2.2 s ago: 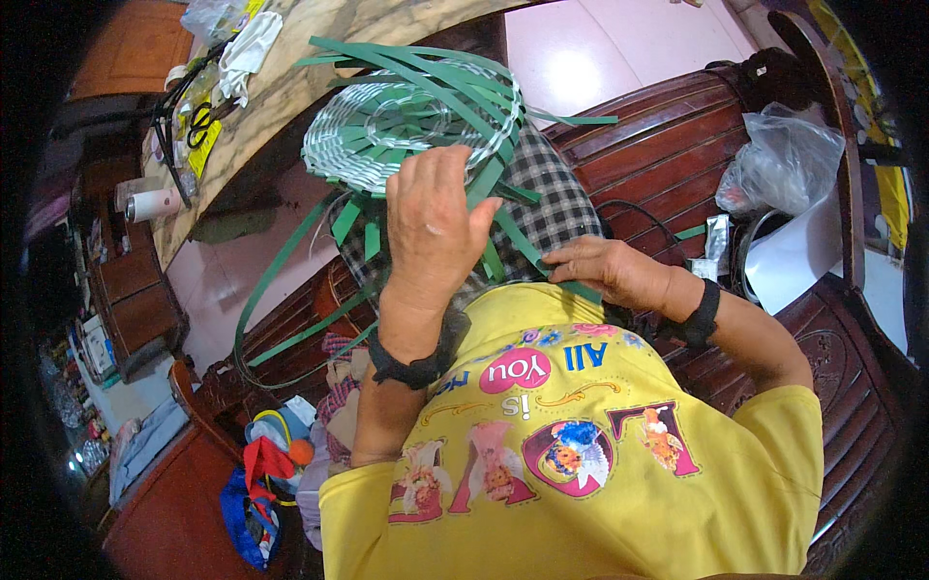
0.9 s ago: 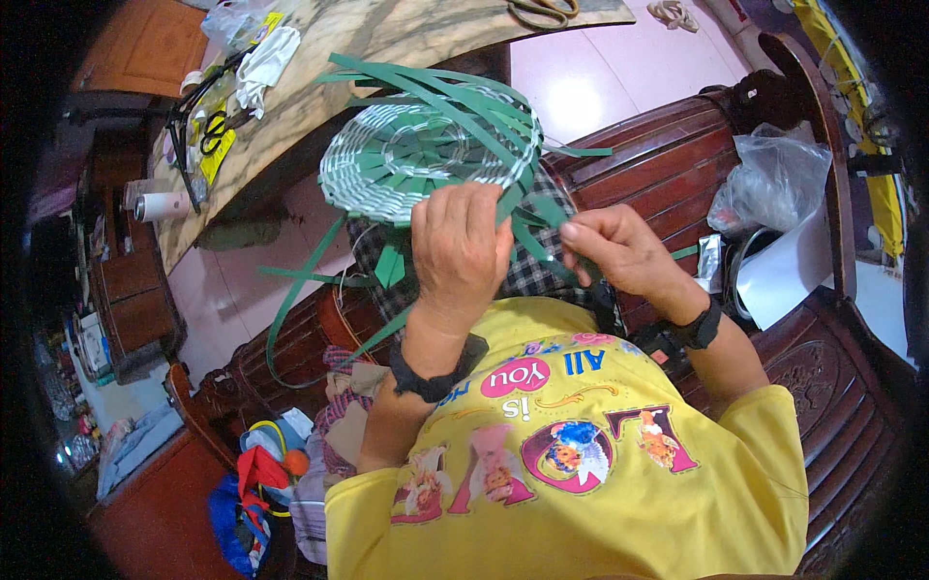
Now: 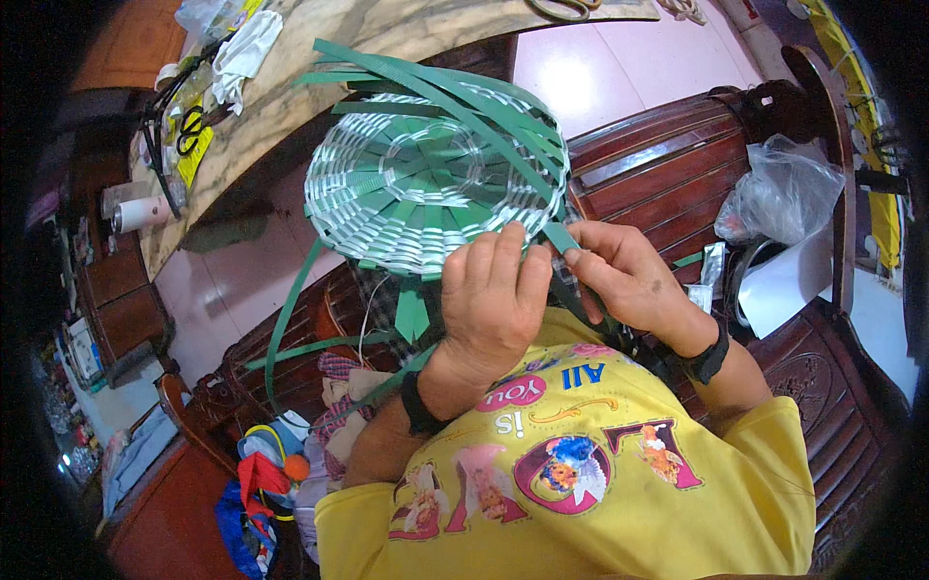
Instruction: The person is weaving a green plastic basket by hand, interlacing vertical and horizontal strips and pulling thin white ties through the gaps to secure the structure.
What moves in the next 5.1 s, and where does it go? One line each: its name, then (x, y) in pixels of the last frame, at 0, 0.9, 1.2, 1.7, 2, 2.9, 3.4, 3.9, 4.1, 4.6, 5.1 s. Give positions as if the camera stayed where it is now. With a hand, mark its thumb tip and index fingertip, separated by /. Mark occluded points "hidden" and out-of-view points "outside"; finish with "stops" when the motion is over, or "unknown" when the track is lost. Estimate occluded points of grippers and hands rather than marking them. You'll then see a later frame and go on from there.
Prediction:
green and white woven basket: (434, 174) (434, 182) (430, 174) (431, 169) (435, 165) (431, 166) (426, 165) (415, 169) (416, 186) (401, 194) (386, 176)
green plastic strip: (560, 238) (553, 243) (534, 208) (539, 209) (532, 204) (522, 204) (513, 206) (505, 208) (501, 209) (397, 123) (363, 100)
left hand: (535, 263)/(535, 248) (548, 270)/(548, 250) (552, 267)/(554, 234) (551, 259)/(561, 228) (544, 256)/(551, 229) (544, 254)/(554, 225) (553, 266)/(558, 240) (541, 267)/(545, 241) (515, 248)/(518, 243) (471, 241)/(474, 237) (471, 218)/(450, 167)
right hand: (563, 251)/(552, 275) (558, 253)/(551, 270) (543, 221)/(556, 222) (561, 186)/(566, 168) (566, 189)/(567, 165) (562, 252)/(573, 238) (527, 207)/(519, 193) (494, 213)/(505, 199) (425, 179)/(421, 166) (263, 55)/(275, 41) (242, 52)/(252, 50)

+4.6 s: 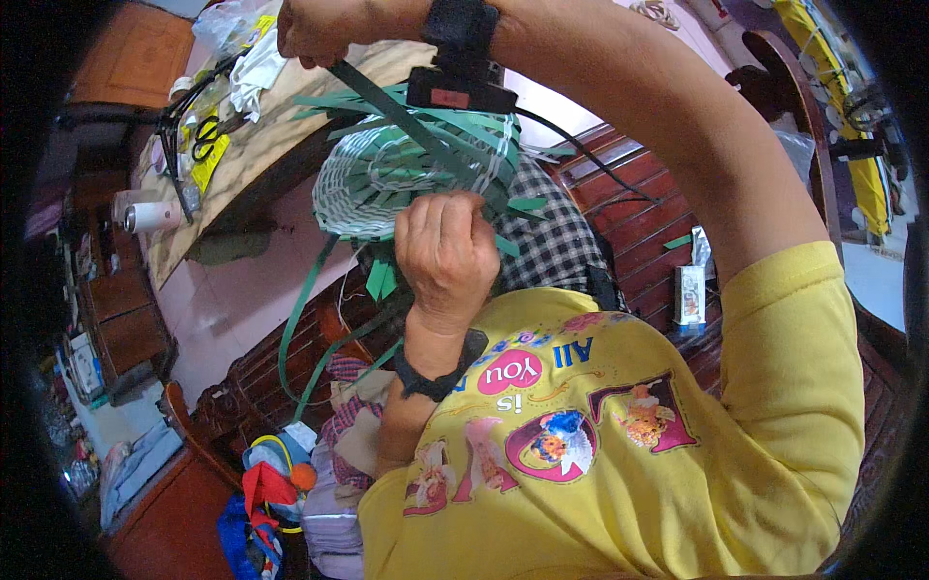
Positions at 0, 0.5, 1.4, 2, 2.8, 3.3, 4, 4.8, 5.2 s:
green and white woven basket: (417, 167) (402, 156) (396, 167) (410, 155) (408, 152) (413, 134) (416, 118) (437, 137) (440, 136)
green plastic strip: (406, 122) (377, 101) (412, 140) (414, 118) (395, 112) hidden hidden hidden hidden
green plastic strip: hidden hidden hidden hidden hidden (471, 213) (543, 173) (647, 186) (588, 237)
left hand: (477, 209)/(480, 202) (475, 194)/(457, 147) (462, 195)/(450, 159) (485, 190)/(469, 158) (400, 206)/(385, 162) (427, 178)/(410, 146) (421, 134)/(397, 114) (513, 192)/(503, 151) (512, 196)/(497, 156)
right hand: (291, 56)/(301, 45) (273, 51)/(280, 52) (332, 45)/(329, 39) outside/(350, 13) (487, 152)/(459, 121) (509, 118)/(499, 91) (516, 157)/(493, 142) (804, 169)/(750, 158) (639, 166)/(630, 210)

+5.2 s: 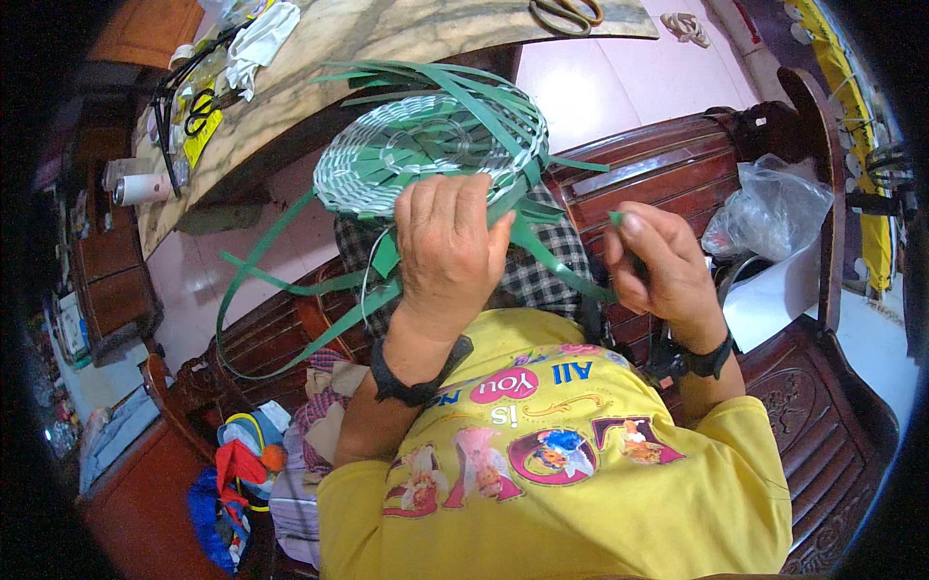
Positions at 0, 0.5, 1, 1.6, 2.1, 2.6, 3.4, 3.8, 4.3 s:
green and white woven basket: (431, 148) (421, 142) (424, 141) (423, 147) (424, 153) (423, 152) (409, 155) (397, 152) (396, 160)
green plastic strip: (578, 281) (540, 214) (469, 182) (481, 177) (490, 200) (496, 227) (522, 245) (489, 209) (373, 86)
left hand: (504, 220)/(491, 178) (435, 182)/(427, 167) (434, 172)/(429, 165) (450, 194)/(448, 167) (469, 194)/(464, 178) (470, 198)/(462, 185) (492, 214)/(481, 182) (472, 202)/(461, 171) (434, 220)/(439, 169)
right hand: (646, 212)/(628, 257) (535, 175)/(493, 193) (473, 190)/(460, 230) (487, 179)/(497, 200) (488, 185)/(501, 202) (492, 195)/(509, 214) (478, 163)/(482, 153) (434, 128)/(445, 117) (312, 6)/outside

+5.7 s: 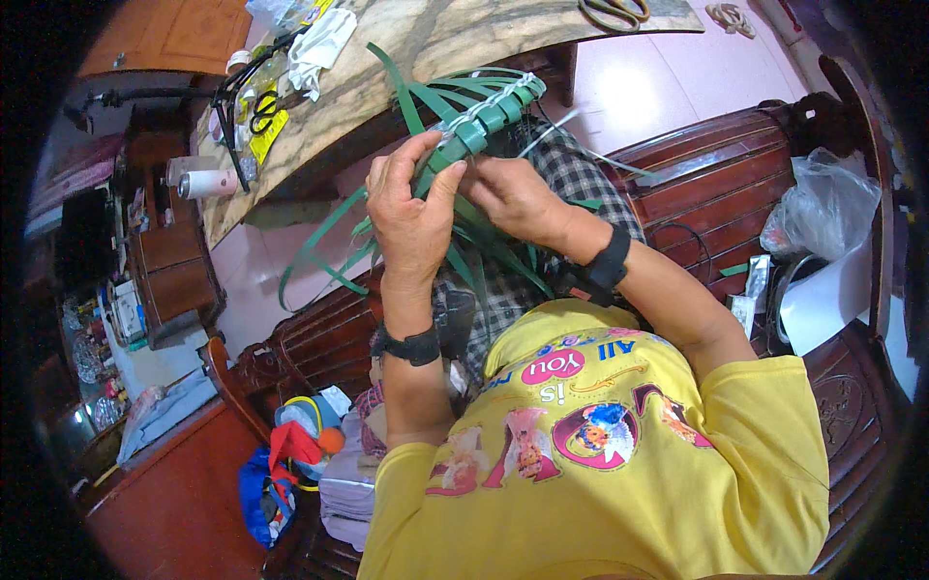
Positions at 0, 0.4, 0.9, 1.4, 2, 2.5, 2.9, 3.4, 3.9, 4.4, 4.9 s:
green and white woven basket: (462, 128) (462, 131) (468, 130) (483, 141) (491, 134) (492, 138) (502, 144) (512, 147) (510, 127) (490, 101) (492, 100)
green plastic strip: (402, 90) (402, 89) (394, 79) (470, 71) (467, 76) (460, 69) (482, 78) (526, 87) (530, 70) (472, 44) (473, 42)
thin white plastic tie: (549, 130) (519, 142) (532, 177) (569, 178) (580, 177) (585, 179) (612, 189) (632, 198) (622, 169) (585, 100) (582, 112)
left hand: (456, 168)/(432, 139) (469, 175)/(450, 147) (494, 167)/(475, 124) (397, 137)/(387, 120) (552, 183)/(551, 145) (538, 188)/(538, 153) (549, 209)/(545, 160) (514, 248)/(527, 179) (478, 194)/(506, 136) (456, 127)/(457, 113) (481, 134)/(476, 103)
right hand: (467, 186)/(461, 168) (520, 143)/(516, 165) (521, 139)/(517, 160) (578, 166)/(568, 189) (587, 194)/(579, 209) (610, 192)/(600, 213) (634, 198)/(625, 214) (653, 205)/(645, 212) (638, 158)/(630, 165) (608, 104)/(605, 106) (605, 120)/(603, 117)

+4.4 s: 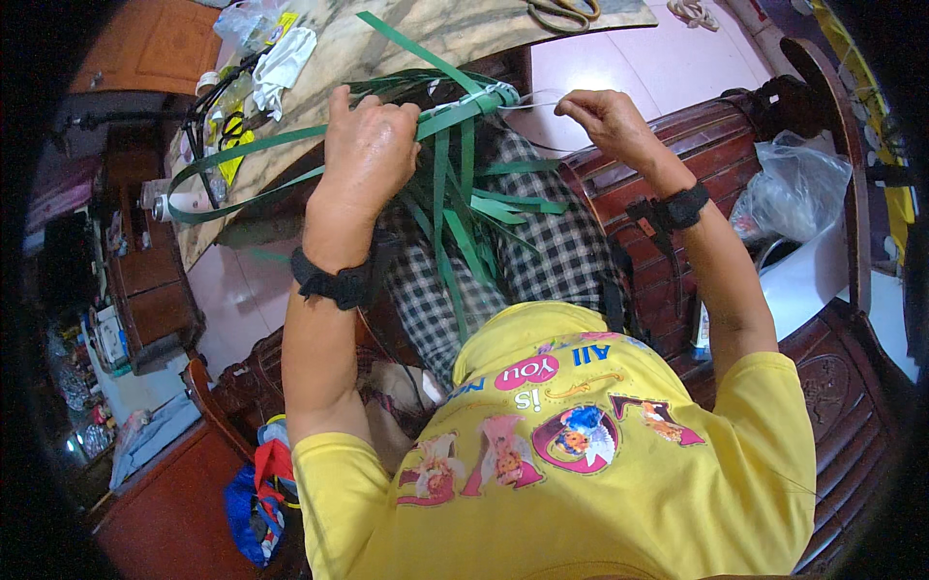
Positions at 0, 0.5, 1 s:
thin white plastic tie: (540, 103) (538, 116) (573, 122)
left hand: (411, 138)/(411, 124) (435, 143)/(429, 113) (419, 142)/(412, 117)
right hand: (563, 106)/(560, 108) (561, 122)/(560, 120) (633, 123)/(637, 122)

